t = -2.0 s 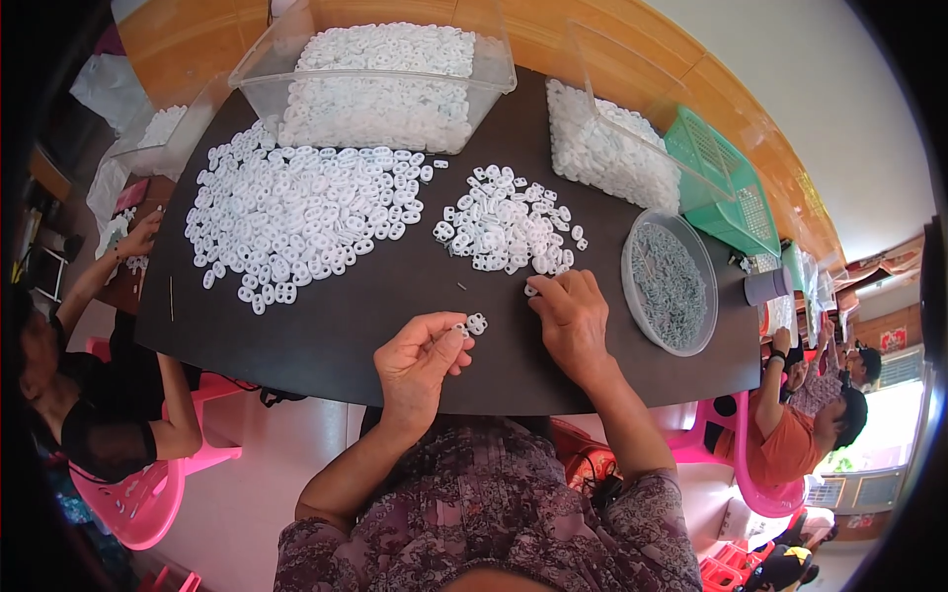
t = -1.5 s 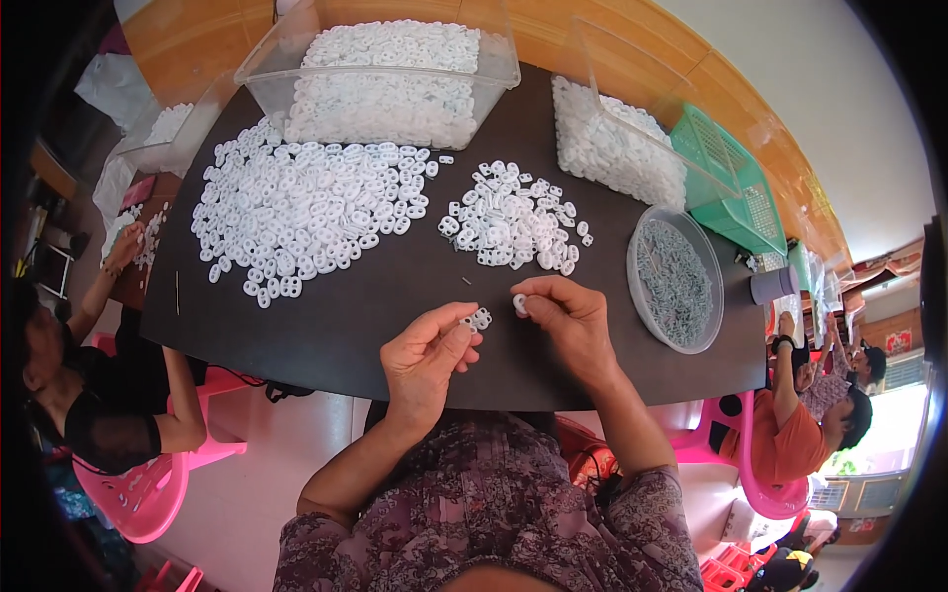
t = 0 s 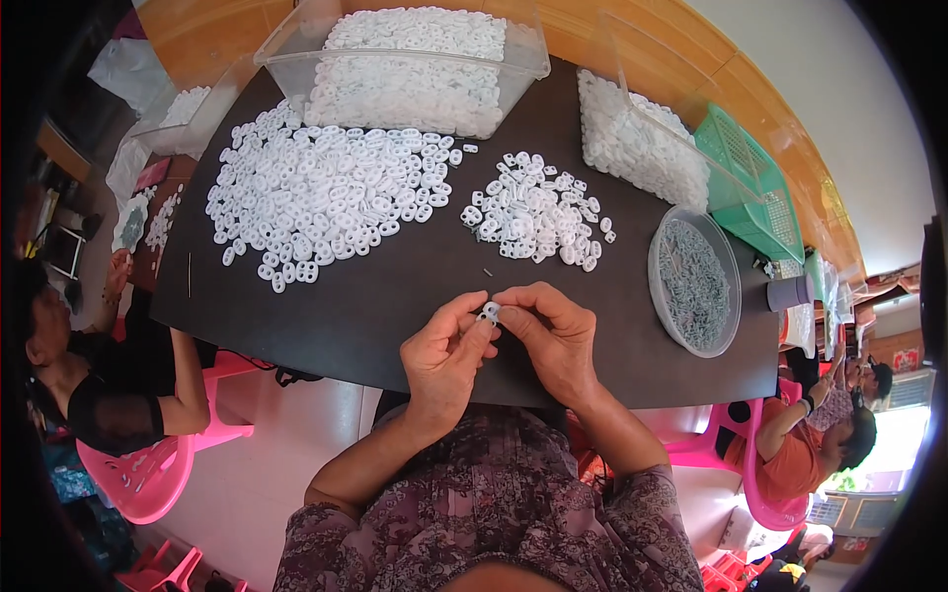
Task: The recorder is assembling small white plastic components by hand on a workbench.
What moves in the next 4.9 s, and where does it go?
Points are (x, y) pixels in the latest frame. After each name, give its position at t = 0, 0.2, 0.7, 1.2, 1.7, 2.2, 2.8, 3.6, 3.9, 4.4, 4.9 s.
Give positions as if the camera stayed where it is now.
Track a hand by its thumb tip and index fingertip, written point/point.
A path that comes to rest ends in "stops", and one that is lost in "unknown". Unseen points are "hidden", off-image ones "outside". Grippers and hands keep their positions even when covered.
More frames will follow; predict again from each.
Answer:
white plastic buckle half: (483, 317) (482, 316) (485, 312) (491, 318) (486, 327) (484, 324) (492, 331) (489, 337) stops
white plastic buckle half: (492, 311) (490, 311) (489, 309) (493, 318) (487, 327) (486, 324) (492, 331) (491, 337) stops
left hand: (486, 323)/(484, 296) (486, 324)/(482, 293) (481, 320)/(484, 289) (477, 322)/(484, 297) (474, 332)/(477, 309) (470, 329)/(474, 305) (480, 337)/(483, 310) (477, 342)/(480, 320) unknown
right hand: (506, 312)/(502, 300) (505, 313)/(499, 302) (493, 336)/(496, 299) (493, 338)/(500, 303) (490, 342)/(496, 307) (489, 340)/(493, 306) (489, 348)/(501, 314) (486, 354)/(501, 315) (486, 354)/(499, 320) (483, 352)/(497, 320) (479, 353)/(494, 325)

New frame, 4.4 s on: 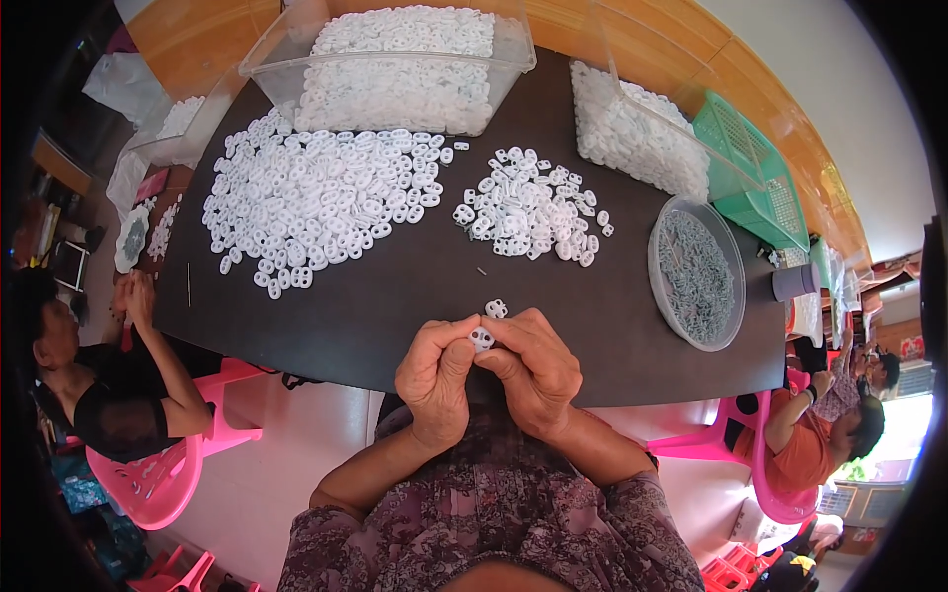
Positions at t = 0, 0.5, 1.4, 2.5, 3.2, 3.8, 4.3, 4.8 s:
white plastic buckle half: (481, 339) (479, 343) (639, 200) hidden hidden hidden hidden hidden
white plastic buckle half: (481, 339) (479, 343) (639, 200) hidden hidden hidden hidden hidden
small metal spring: (481, 271) (481, 271) (481, 271) hidden (532, 265) (551, 261) (554, 258) (501, 288)
left hand: (467, 344)/(473, 324) (468, 347)/(470, 328) (460, 308)/(464, 287) (445, 295)/(452, 280) (461, 191)/(465, 185) (468, 183)/(464, 186) (483, 217)/(473, 219) (494, 295)/(488, 284)
right hand: (477, 352)/(490, 321) (474, 354)/(487, 325) (644, 206)/(652, 193) (489, 276)/(491, 270) (539, 269)/(545, 265) (552, 269)/(558, 263) (556, 264)/(559, 254) (512, 300)/(510, 288)

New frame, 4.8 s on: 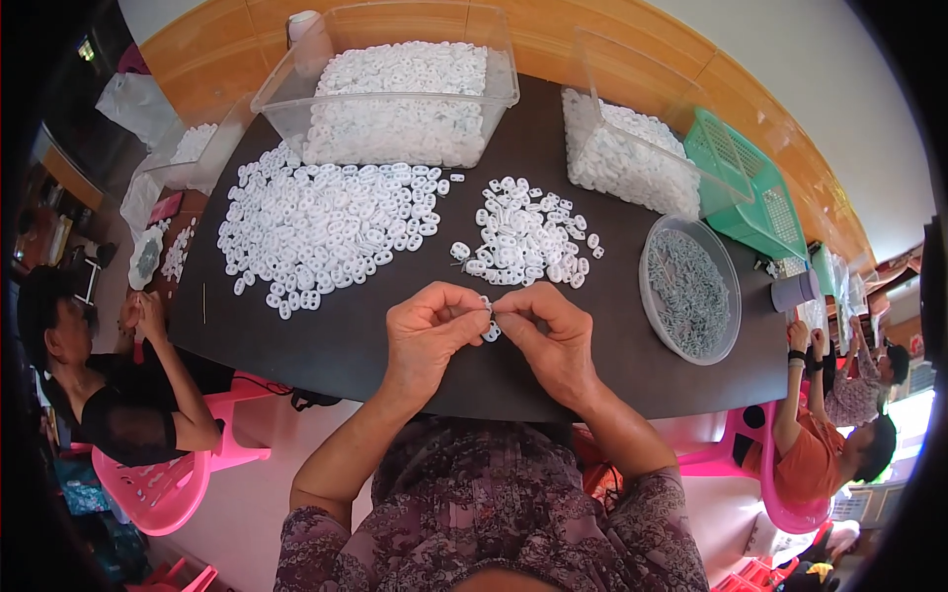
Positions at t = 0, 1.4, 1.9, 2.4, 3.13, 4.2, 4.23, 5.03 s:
small metal spring: (492, 309) (482, 330) (480, 330) (478, 330) hidden hidden hidden hidden
white plastic buckle half: (486, 303) (476, 333) (475, 334) (473, 332) (468, 335) stops
left hand: (487, 316)/(481, 306) (476, 339)/(478, 329) (477, 342)/(476, 333) (474, 338)/(478, 327) (472, 342)/(462, 304) stops
right hand: (504, 321)/(501, 309) (494, 336)/(492, 318) (490, 337)/(489, 322) (494, 332)/(490, 324) (486, 336)/(478, 318) (490, 333)/(489, 330) (490, 334)/(488, 330) (481, 335)/(483, 335)

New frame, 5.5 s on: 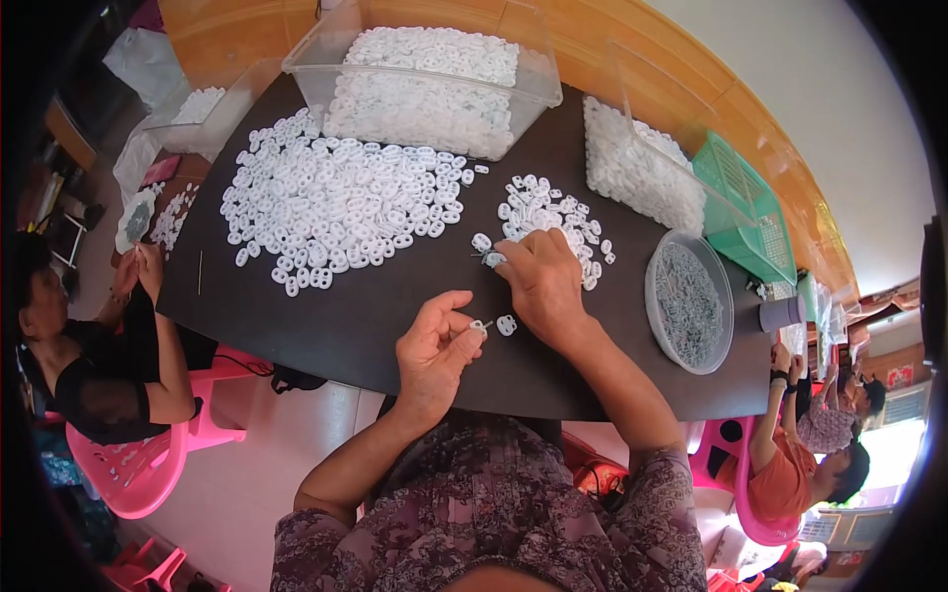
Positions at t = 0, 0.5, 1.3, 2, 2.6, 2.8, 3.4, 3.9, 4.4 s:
white plastic buckle half: (495, 259) (499, 266) (507, 313) (500, 317) (494, 319) (494, 321) (491, 320) (490, 324) (489, 327)
left hand: (478, 330)/(468, 296) (480, 332)/(473, 297) (491, 336)/(486, 303) (489, 335)/(484, 303) (487, 334)/(489, 304) (485, 333)/(490, 305) (480, 332)/(479, 302) (476, 329)/(479, 307) (477, 336)/(480, 315)
right hand: (507, 265)/(504, 251) (504, 269)/(508, 263) (518, 311)/(513, 302) (512, 319)/(507, 307) (510, 322)/(502, 310) (509, 323)/(502, 311) (498, 331)/(496, 312) (488, 346)/(495, 309) (491, 346)/(496, 312)

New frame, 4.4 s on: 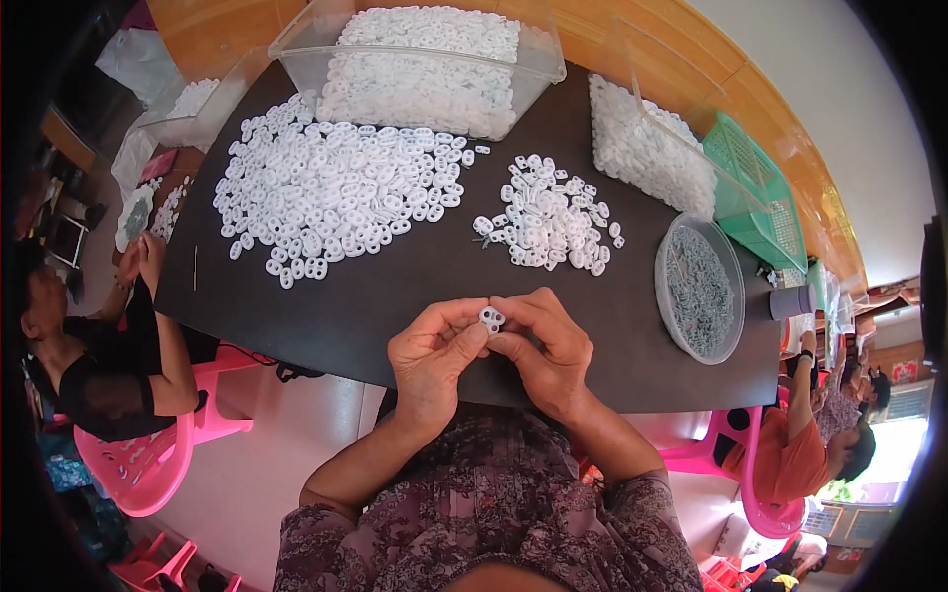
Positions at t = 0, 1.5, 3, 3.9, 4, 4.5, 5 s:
white plastic buckle half: (490, 318) (490, 321) (484, 336) (487, 342) stops
white plastic buckle half: (492, 317) (490, 321) (485, 336) (488, 342) stops
left hand: (480, 326)/(482, 304) (480, 332)/(481, 298) (475, 346)/(475, 312) (479, 350)/(479, 322) (478, 352)/(479, 322) stops
right hand: (495, 336)/(499, 301) (490, 342)/(496, 305) (481, 351)/(493, 317) (482, 354)/(496, 325) stops

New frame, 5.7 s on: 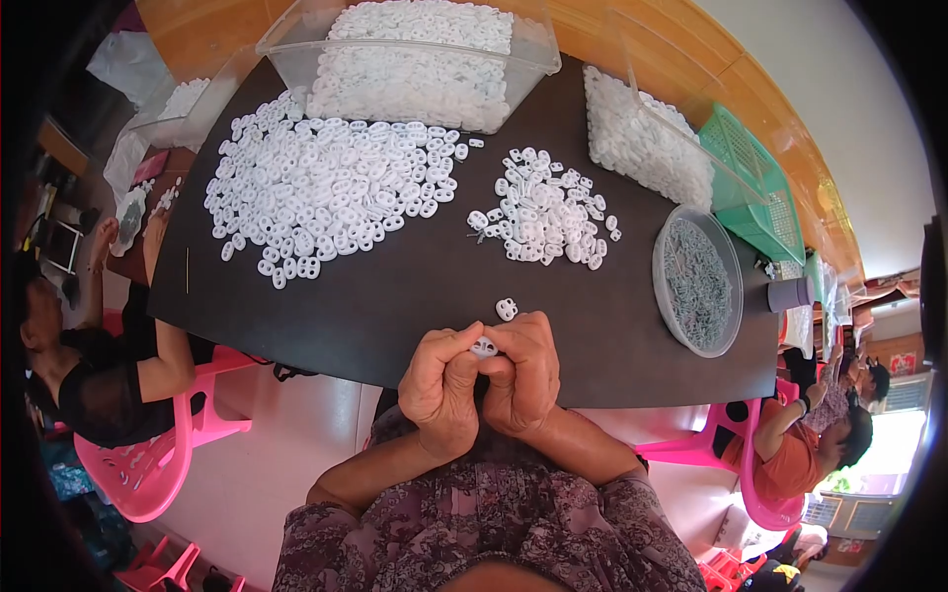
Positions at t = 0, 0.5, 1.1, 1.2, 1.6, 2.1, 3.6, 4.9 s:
white plastic buckle half: (483, 346) (476, 345) (495, 340) (499, 341) (517, 325) hidden hidden hidden
white plastic buckle half: (483, 346) (476, 345) (495, 340) (499, 341) (517, 325) hidden hidden hidden
left hand: (473, 355)/(475, 331) (463, 352)/(468, 323) (478, 346)/(485, 318) (483, 346)/(490, 317) (500, 336)/(510, 309) (474, 313)/(478, 293) (478, 316)/(485, 297) (469, 311)/(468, 305)
right hand: (476, 351)/(489, 330) (470, 356)/(484, 325) (489, 351)/(507, 324) (494, 350)/(512, 324) (523, 331)/(530, 315) (674, 148)/(683, 140) (505, 238)/(506, 238) (503, 239)/(508, 242)

